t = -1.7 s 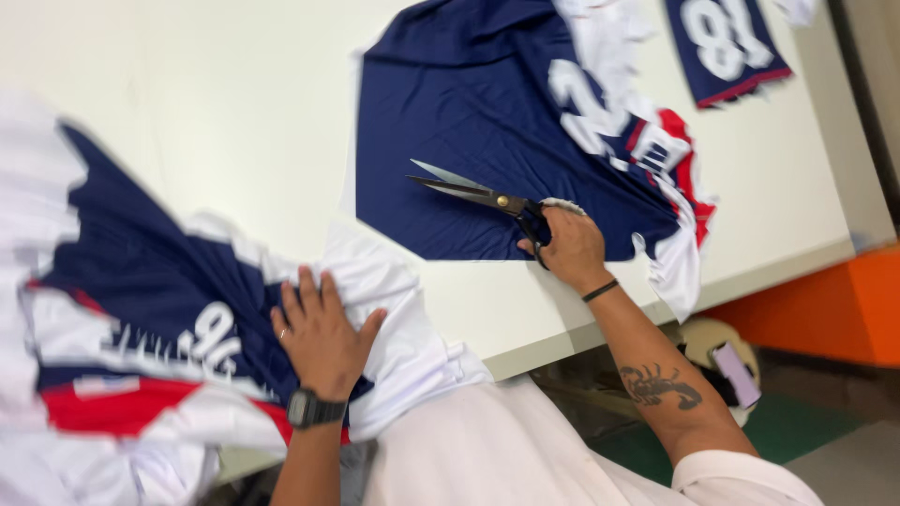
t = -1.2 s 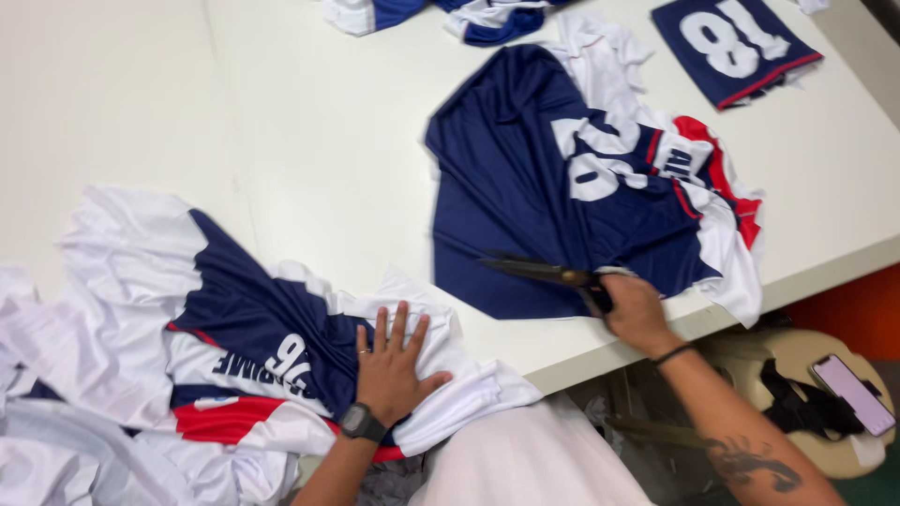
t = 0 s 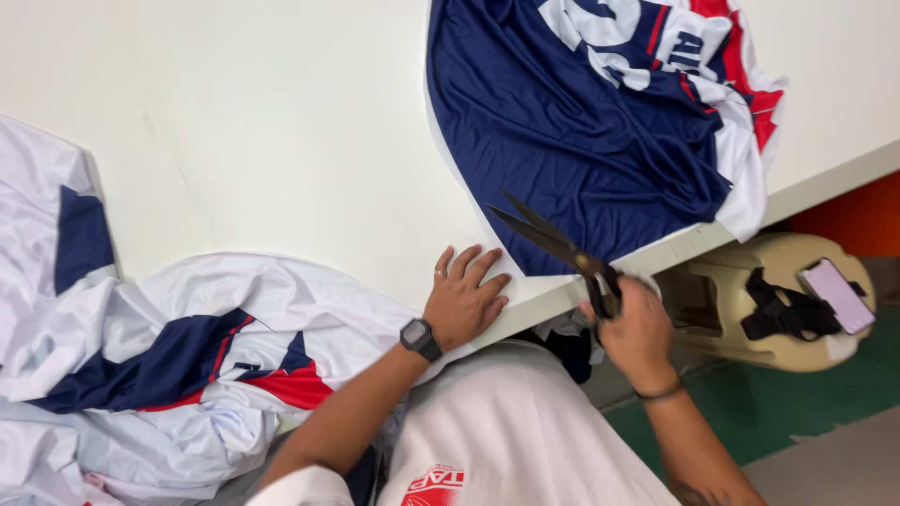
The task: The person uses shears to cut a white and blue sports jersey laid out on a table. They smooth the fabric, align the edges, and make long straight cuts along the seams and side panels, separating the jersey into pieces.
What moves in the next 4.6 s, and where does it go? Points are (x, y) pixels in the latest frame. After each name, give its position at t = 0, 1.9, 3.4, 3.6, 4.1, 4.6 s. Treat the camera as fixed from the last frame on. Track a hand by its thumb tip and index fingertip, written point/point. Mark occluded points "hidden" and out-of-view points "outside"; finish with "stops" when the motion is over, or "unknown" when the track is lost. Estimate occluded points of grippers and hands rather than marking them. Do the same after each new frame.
black-handled tailor's shears: (578, 260) hidden (580, 285) (558, 345) (541, 348) (504, 329)
navy and white jersey panel marked ALEX 26: (598, 119) (559, 61) (478, 161) stops
left hand: (503, 299)/(507, 277) outside (441, 322)/(419, 299) (446, 323)/(418, 297) (453, 316)/(425, 294) (453, 318)/(426, 296)

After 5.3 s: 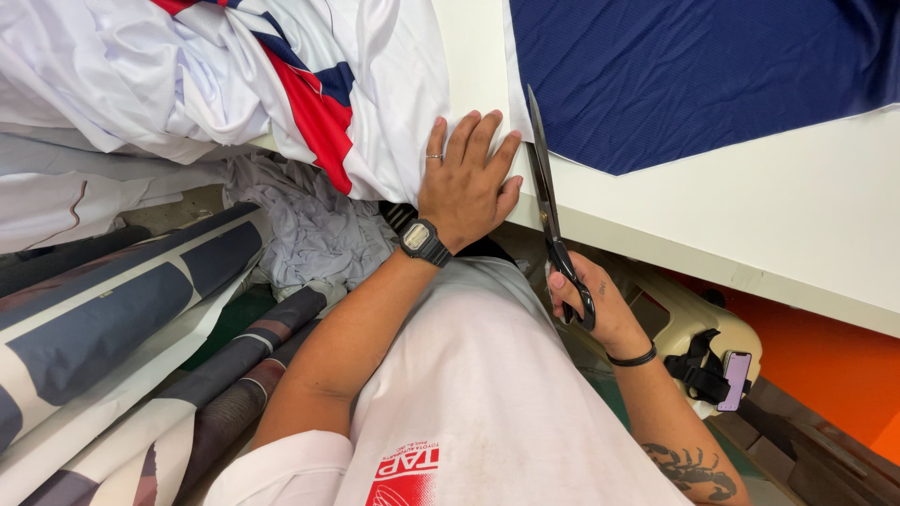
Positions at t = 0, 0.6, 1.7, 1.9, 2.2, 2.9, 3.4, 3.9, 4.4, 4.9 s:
black-handled tailor's shears: (550, 219) (546, 218) (543, 179) (542, 179) (543, 181) (545, 130) (543, 131) (538, 133) (537, 106) (532, 74)
right hand: (548, 272)/(554, 285) (539, 271)/(547, 286) (538, 229)/(545, 256) (537, 229)/(545, 255) (534, 228)/(544, 254) (552, 170)/(548, 204) (546, 174)/(548, 208) (538, 173)/(542, 209) (546, 138)/(540, 180) (535, 103)/(536, 149)

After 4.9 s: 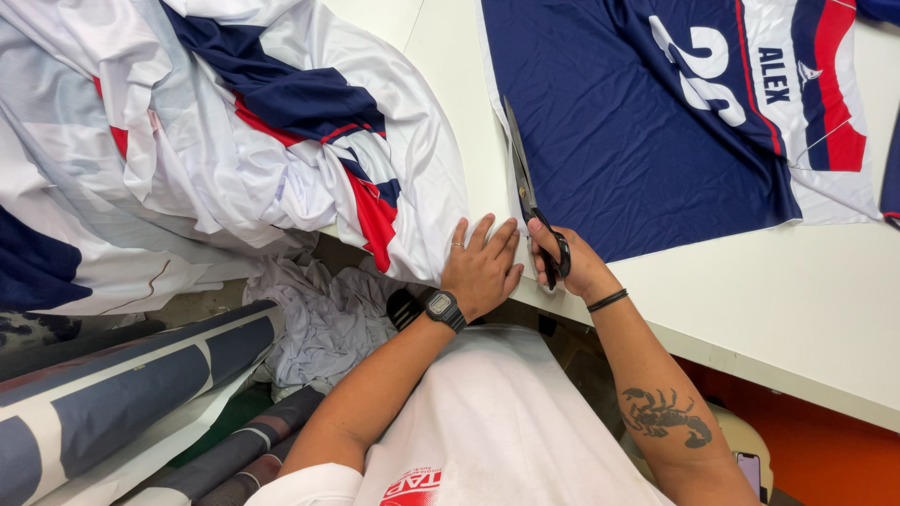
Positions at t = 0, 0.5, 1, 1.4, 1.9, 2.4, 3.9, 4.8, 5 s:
black-handled tailor's shears: (526, 197) (523, 199) (524, 175) (521, 162) (518, 168) (647, 146) (542, 200) stops
navy and white jersey panel marked ALEX 26: (668, 110) (668, 110) (668, 110) (668, 110) (668, 110) (686, 74) (667, 126) stops
left hand: (519, 266)/(514, 230) (518, 267)/(513, 232) (519, 267)/(514, 232) (519, 265)/(513, 231) (519, 265)/(515, 230) (514, 126)/(510, 87) (513, 168)/(506, 162) stops
right hand: (529, 215)/(532, 249) (522, 218)/(527, 250) (528, 189)/(524, 228) (521, 174)/(525, 213) (511, 183)/(521, 216) (621, 198)/(666, 175) (546, 220)/(546, 252) (533, 222)/(544, 253) (539, 212)/(543, 247)

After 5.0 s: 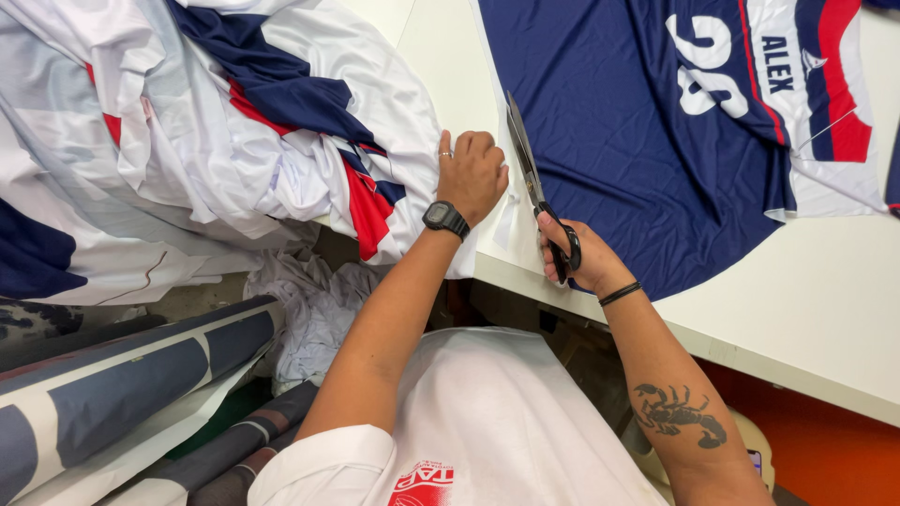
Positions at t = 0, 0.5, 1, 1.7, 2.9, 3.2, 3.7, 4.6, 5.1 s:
black-handled tailor's shears: (536, 190) (527, 160) (524, 156) (526, 161) (512, 104) (507, 87) (505, 79) (499, 59) (497, 43)
right hand: (535, 204)/(539, 241) (525, 172)/(531, 214) (516, 172)/(528, 211) (516, 176)/(531, 208) (508, 113)/(516, 157) (498, 93)/(509, 139) (496, 84)/(508, 129) (484, 64)/(500, 108) (494, 33)/(500, 91)

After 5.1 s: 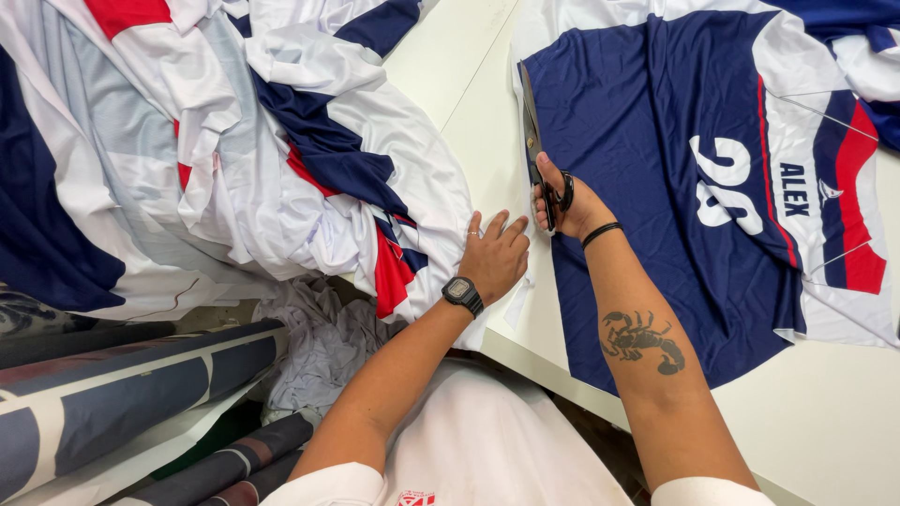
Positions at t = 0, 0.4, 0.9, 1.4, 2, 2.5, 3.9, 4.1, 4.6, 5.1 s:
black-handled tailor's shears: (536, 149) (534, 146) (530, 139) (530, 133) (533, 115) (533, 111) (582, 289) (570, 299) (557, 228) (559, 250)
navy and white jersey panel marked ALEX 26: (685, 183) (685, 183) (685, 183) (685, 183) (685, 183) (685, 183) (693, 224) (685, 212) (676, 202) (676, 202)
left hand: (528, 250)/(525, 240) (528, 250)/(524, 241) (527, 250)/(523, 240) (526, 251)/(521, 240) (522, 251)/(517, 244) (517, 252)/(514, 245) (520, 159)/(515, 149) (515, 172)/(506, 171) (513, 185)/(504, 189) (505, 165)/(496, 166)
right hand: (534, 142)/(532, 188) (530, 142)/(533, 184) (530, 126)/(527, 176) (542, 112)/(522, 165) (552, 96)/(522, 152) (530, 98)/(525, 144) (588, 336)/(578, 346) (578, 334)/(572, 352) (566, 259)/(562, 286) (568, 293)/(576, 318)

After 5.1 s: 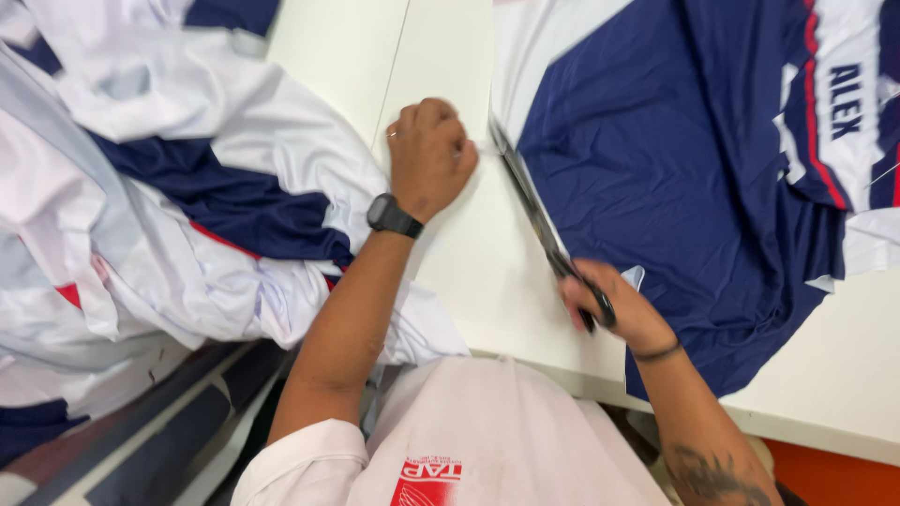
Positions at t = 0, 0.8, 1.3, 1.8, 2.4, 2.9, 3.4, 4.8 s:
black-handled tailor's shears: (547, 232) (746, 380) (724, 263) (714, 250) (699, 232) (627, 330) (623, 293) (615, 295)
navy and white jersey panel marked ALEX 26: (696, 155) (679, 232) (708, 188) (689, 59) (677, 131) stops
left hand: (464, 138)/(453, 141) (436, 281)/(419, 235) (604, 153)/(619, 76) outside (478, 194)/(443, 137) (573, 259)/(576, 215) (565, 264)/(567, 227) (566, 264)/(568, 231)
right hand: (563, 292)/(575, 305) (689, 399)/(747, 410) (685, 293)/(745, 278) (791, 62)/(833, 61) (654, 296)/(685, 276) (642, 382)/(625, 381) (640, 340)/(635, 344) (622, 341)/(633, 354)

